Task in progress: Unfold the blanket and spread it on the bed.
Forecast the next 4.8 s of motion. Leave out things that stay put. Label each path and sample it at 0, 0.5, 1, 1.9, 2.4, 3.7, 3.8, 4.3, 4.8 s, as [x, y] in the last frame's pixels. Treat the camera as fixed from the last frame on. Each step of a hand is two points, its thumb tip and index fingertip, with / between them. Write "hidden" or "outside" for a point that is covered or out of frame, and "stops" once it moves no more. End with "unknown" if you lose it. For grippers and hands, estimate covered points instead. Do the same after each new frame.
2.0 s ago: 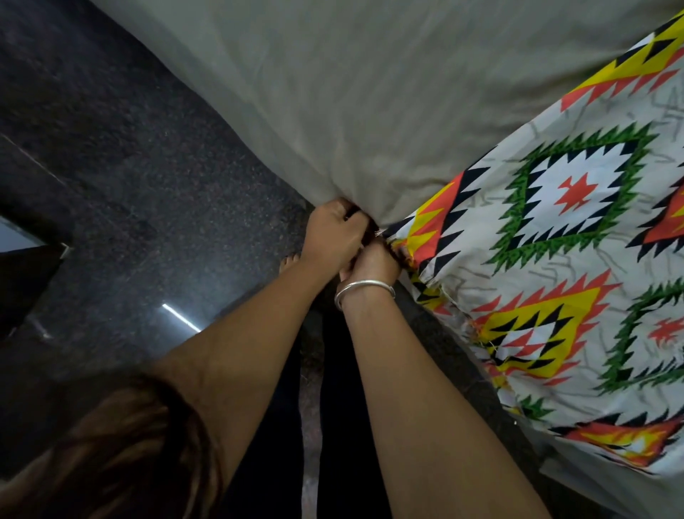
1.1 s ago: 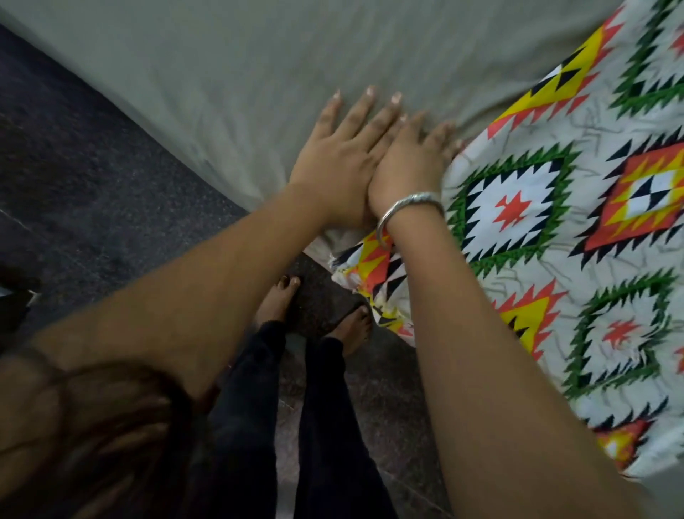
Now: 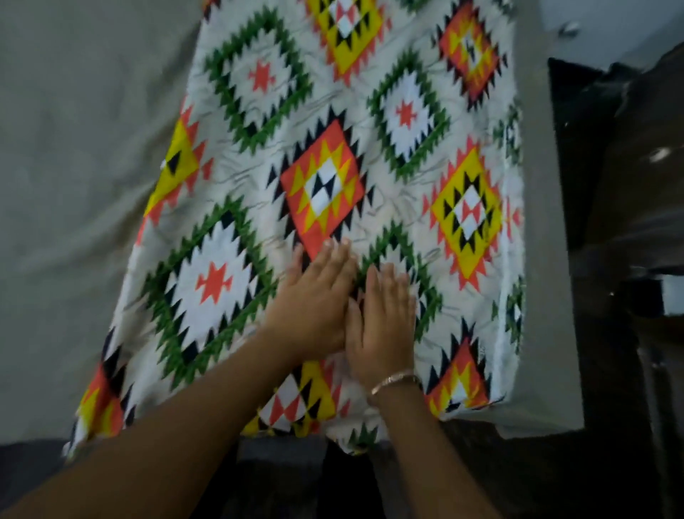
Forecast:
geometric patterned blanket: [342, 161] [342, 161] [342, 161] [314, 249] [339, 153] stops
left hand: [359, 303]/[354, 245] [458, 292]/[447, 251] [475, 374]/[465, 319] [452, 422]/[462, 412] [455, 362]/[461, 314] [356, 17]/outside [374, 20]/outside outside outside
right hand: [350, 297]/[371, 262] [467, 281]/[477, 257] [480, 343]/[479, 313] [502, 404]/[510, 408] [468, 360]/[490, 333] [391, 31]/[415, 1] [363, 24]/outside outside outside

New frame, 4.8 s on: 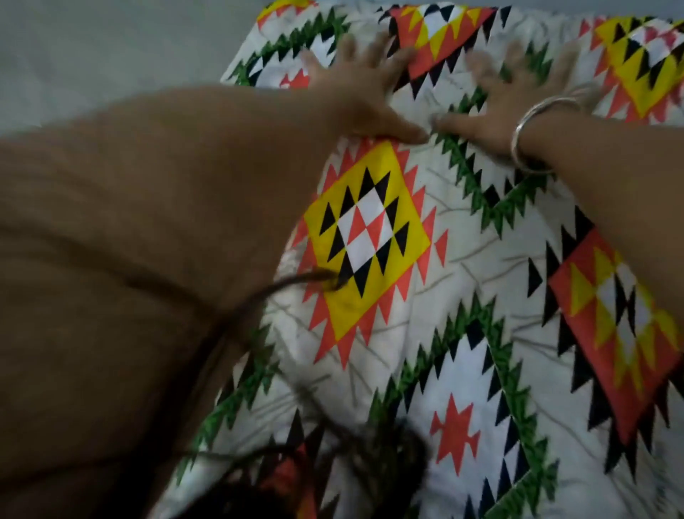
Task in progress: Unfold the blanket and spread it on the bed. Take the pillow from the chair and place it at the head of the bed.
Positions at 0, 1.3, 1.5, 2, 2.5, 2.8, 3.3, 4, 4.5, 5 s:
left hand: [426, 136]/[412, 42] outside/[282, 410] outside/[225, 424] unknown
right hand: [436, 119]/[473, 56] [393, 515]/[445, 428] outside/[506, 500] outside unknown

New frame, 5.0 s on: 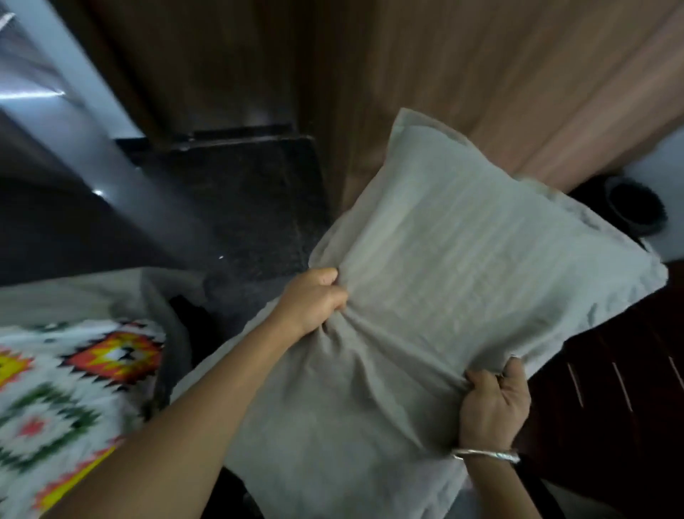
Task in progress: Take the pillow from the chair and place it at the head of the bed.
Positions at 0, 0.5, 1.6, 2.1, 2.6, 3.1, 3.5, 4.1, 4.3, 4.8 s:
gray-beige pillow: [411, 332] outside hidden hidden hidden outside outside stops
left hand: [344, 301]/[332, 298] outside unknown
right hand: [472, 370]/[480, 375] outside/[161, 498] unknown

